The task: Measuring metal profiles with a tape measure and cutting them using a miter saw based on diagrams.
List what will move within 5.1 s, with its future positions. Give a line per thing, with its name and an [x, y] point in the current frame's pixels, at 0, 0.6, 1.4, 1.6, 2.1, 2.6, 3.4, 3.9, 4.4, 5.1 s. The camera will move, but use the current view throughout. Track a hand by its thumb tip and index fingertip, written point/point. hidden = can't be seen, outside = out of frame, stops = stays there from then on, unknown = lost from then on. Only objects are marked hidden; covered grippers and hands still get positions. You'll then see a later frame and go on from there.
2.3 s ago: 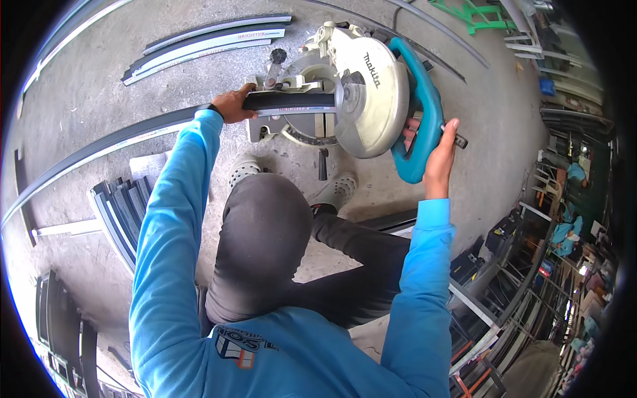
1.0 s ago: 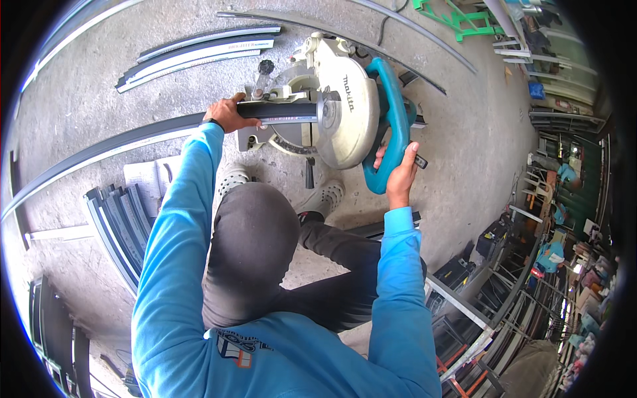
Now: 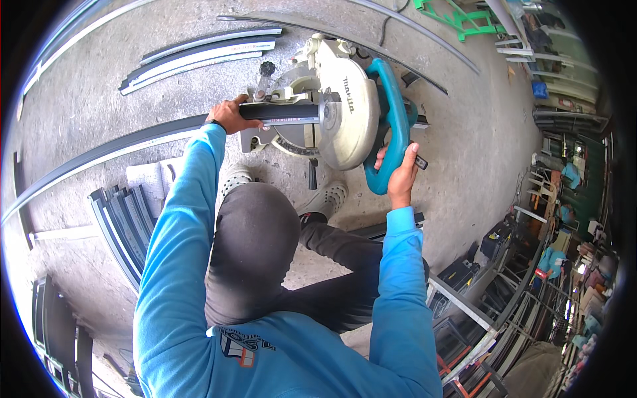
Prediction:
Makita miter saw with teal handle: [353, 112] [354, 116] [354, 120] [353, 121] [351, 118] [361, 112] [379, 86] stops
long dark metal profile: [164, 131] [169, 129] [160, 123] [160, 122] [157, 124] [157, 128] [134, 131] [126, 123] [83, 157] [161, 141]
short dark metal profile piece: hidden hidden hidden hidden hidden [427, 131] [409, 139] [388, 256] [382, 242] hidden
black marker pen: [419, 161] [408, 165] [393, 169] [391, 170] [385, 173] [413, 158] [381, 241] [369, 265] hidden hidden
left hand: [261, 126]/[246, 100] [259, 126]/[245, 98] [255, 123]/[242, 99] [255, 123]/[242, 100] [254, 122]/[242, 100] [254, 126]/[239, 98] [249, 122]/[237, 103] [244, 117]/[218, 96] [182, 136]/[162, 116] [224, 148]/[205, 135]
right hand: [420, 145]/[389, 148] [408, 151]/[380, 151] [396, 154]/[377, 154] [393, 155]/[375, 155] [388, 159]/[370, 154] [412, 139]/[385, 139] [403, 145]/[406, 141] [366, 259]/[375, 268] [342, 260]/[345, 261] [458, 235]/[454, 232]

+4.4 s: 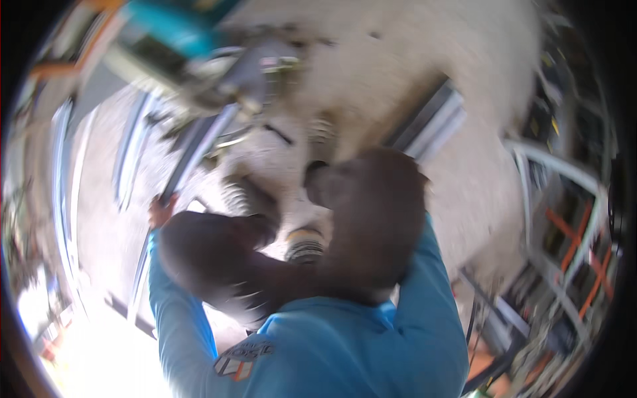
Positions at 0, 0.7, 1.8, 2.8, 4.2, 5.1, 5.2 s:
long dark metal profile: [144, 259] [184, 201] [195, 171] [195, 171] [172, 204] [166, 207] [164, 211]
short dark metal profile piece: [436, 132] hidden [420, 136] stops
tape measure with yellow blade: hidden hidden [194, 188] [186, 188] [168, 181] stops
black marker pen: hidden hidden [217, 171] [278, 79] [225, 142] stops
left hand: [176, 196]/[156, 196] [197, 182]/[184, 184] [204, 191]/[198, 179] [190, 185]/[189, 189] [173, 177]/[175, 174] stops
right hand: [405, 178]/[409, 177] [485, 81]/[482, 79] [211, 184]/[209, 170] [261, 79]/[277, 73] [213, 144]/[212, 134] stops

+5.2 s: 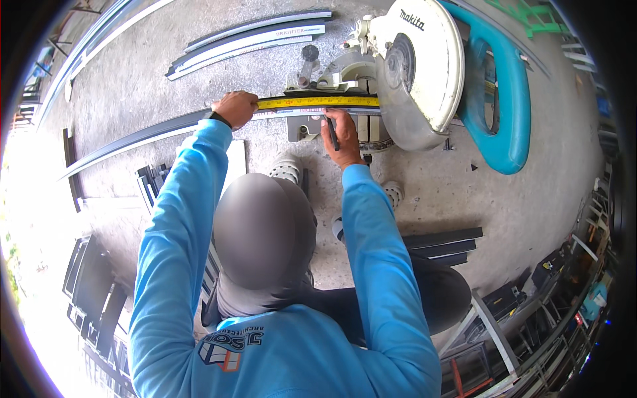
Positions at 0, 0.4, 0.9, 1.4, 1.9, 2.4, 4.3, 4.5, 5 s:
Makita miter saw with teal handle: [436, 70] [436, 70] [436, 70] [436, 70] [436, 70] [436, 70] [416, 101] stops
long dark metal profile: [202, 118] [201, 118] [200, 119] [200, 119] [218, 116] stops
tape measure with yellow blade: [245, 104] [244, 104] [245, 105] [244, 104] [266, 122] [224, 171] hidden hidden hidden
black marker pen: [332, 133] [331, 133] [330, 132] [329, 131] [325, 173] [339, 193] [493, 170] [489, 172] [485, 175]
left hand: [257, 105]/[256, 104] [255, 105]/[255, 104] [255, 106]/[255, 105] [255, 105]/[255, 103] [280, 128]/[277, 127] [233, 173]/[230, 175] [307, 113]/[298, 83] unknown
right hand: [323, 123]/[329, 115] [322, 123]/[328, 115] [320, 121]/[327, 114] [321, 119]/[326, 118] [315, 162]/[317, 156] [329, 180]/[331, 176] [495, 144]/[453, 145] [490, 150]/[453, 152] [486, 152]/[451, 154]

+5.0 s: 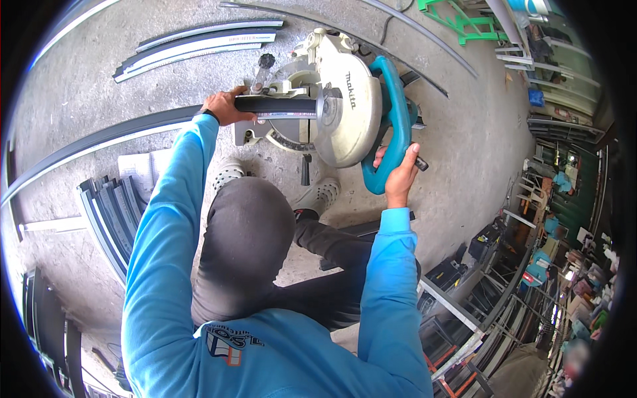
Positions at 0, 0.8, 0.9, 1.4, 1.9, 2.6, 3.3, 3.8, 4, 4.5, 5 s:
Makita miter saw with teal handle: [356, 109] [357, 107] [357, 108] [354, 111] [355, 110] [353, 111] [349, 111] [351, 112] [345, 112] [369, 104] [377, 78]
long dark metal profile: [164, 119] [163, 120] [163, 120] [162, 120] [162, 120] [161, 119] [158, 120] [155, 127] [151, 127] [156, 123] [139, 132]
short dark metal profile piece: hidden hidden hidden hidden hidden hidden hidden hidden [426, 141] [426, 141] [376, 116]
black marker pen: [420, 163] [424, 157] [423, 159] [416, 164] [418, 163] [410, 166] [390, 166] [378, 167] [373, 167] [436, 112] [386, 195]
left hand: [255, 120]/[245, 88] [254, 120]/[244, 89] [254, 120]/[244, 88] [254, 120]/[244, 89] [254, 120]/[244, 89] [254, 119]/[244, 88] [244, 116]/[237, 88] [244, 114]/[236, 92] [241, 112]/[232, 90] [245, 117]/[233, 90] [237, 115]/[229, 104]
right hand: [421, 145]/[389, 149] [425, 141]/[392, 144] [424, 142]/[391, 145] [418, 146]/[388, 148] [419, 145]/[387, 148] [411, 150]/[387, 149] [391, 151]/[375, 150] [381, 156]/[367, 153] [375, 158]/[361, 154] [433, 104]/[402, 115] [347, 108]/[345, 118]

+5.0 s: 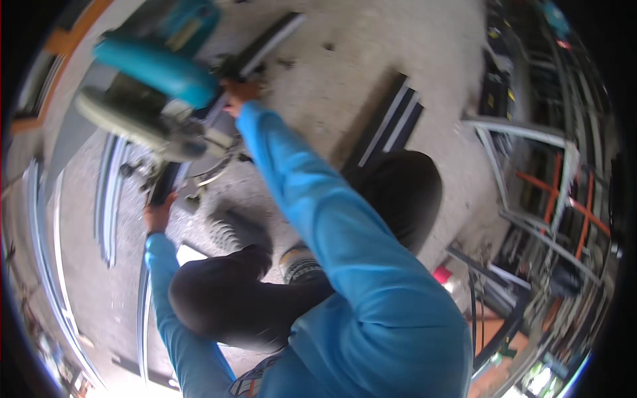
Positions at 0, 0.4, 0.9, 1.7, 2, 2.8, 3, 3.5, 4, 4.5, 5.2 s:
long dark metal profile: [144, 284] [145, 270] [149, 220] [150, 282] [163, 228] [163, 228] [163, 228] [163, 228] [159, 248] [152, 274] [150, 269]
short dark metal profile piece: [257, 52] [391, 49] [394, 148] hidden hidden hidden hidden [411, 117] stops
tape measure with yellow blade: hidden hidden hidden hidden [209, 286] [186, 248] [185, 237] [166, 286] [147, 258] [151, 251] [148, 248]
black marker pen: [318, 119] [357, 155] [380, 179] [407, 151] [439, 117] hidden hidden hidden hidden [256, 138] [192, 204]
left hand: [174, 195]/[165, 194] [175, 192]/[148, 196] [155, 238]/[139, 233] [169, 232]/[157, 226] [227, 272]/[209, 264] [184, 218]/[196, 207] [206, 220]/[190, 209] [173, 267]/[164, 264] [155, 246]/[154, 245] [158, 239]/[157, 236] [155, 236]/[155, 232]
right hand: [226, 83]/[241, 85] [393, 56]/[396, 55] [370, 175]/[387, 176] [431, 73]/[425, 66] [410, 108]/[395, 103] [204, 207]/[207, 205] [212, 216]/[211, 209] [246, 130]/[247, 133] [265, 43]/[273, 39] [240, 134]/[239, 128] [182, 208]/[177, 201]

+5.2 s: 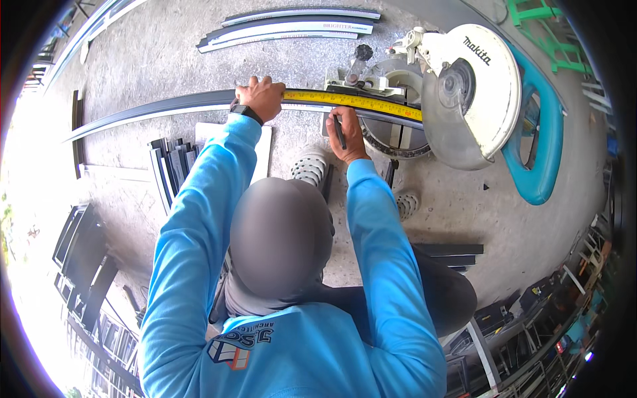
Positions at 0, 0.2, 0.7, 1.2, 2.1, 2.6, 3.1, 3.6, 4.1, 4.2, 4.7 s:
Makita miter saw with teal handle: [483, 95] [483, 95] [483, 95] [483, 95] [483, 95] [483, 95] [483, 95] [483, 95] [474, 108] [472, 114] [460, 121]
long dark metal profile: [227, 100] [227, 98] [227, 98] [227, 99] [227, 98] [229, 97] [229, 97] [250, 94] [232, 96] stops
tape measure with yellow blade: [272, 96] [272, 92] [273, 93] [272, 92] [272, 92] [283, 100] [247, 152] [233, 172] hidden hidden hidden
black marker pen: [339, 132] [340, 130] [335, 128] [332, 127] [331, 130] [340, 145] [351, 181] [600, 180] [563, 156] [551, 171] [524, 191]
left hand: [279, 97]/[280, 94] [279, 93]/[280, 91] [280, 94]/[281, 93] [278, 95]/[281, 94] [278, 95]/[282, 93] [294, 104]/[295, 101] [258, 157]/[256, 151] [264, 106]/[253, 86] [350, 111]/[332, 79] stops
right hand: [329, 121]/[334, 114] [329, 118]/[335, 111] [324, 118]/[329, 110] [325, 116]/[328, 109] [324, 117]/[326, 111] [327, 132]/[330, 122] [337, 168]/[338, 160] [588, 138]/[600, 144] [561, 129]/[525, 125] [551, 144]/[516, 136] [528, 167]/[490, 167]

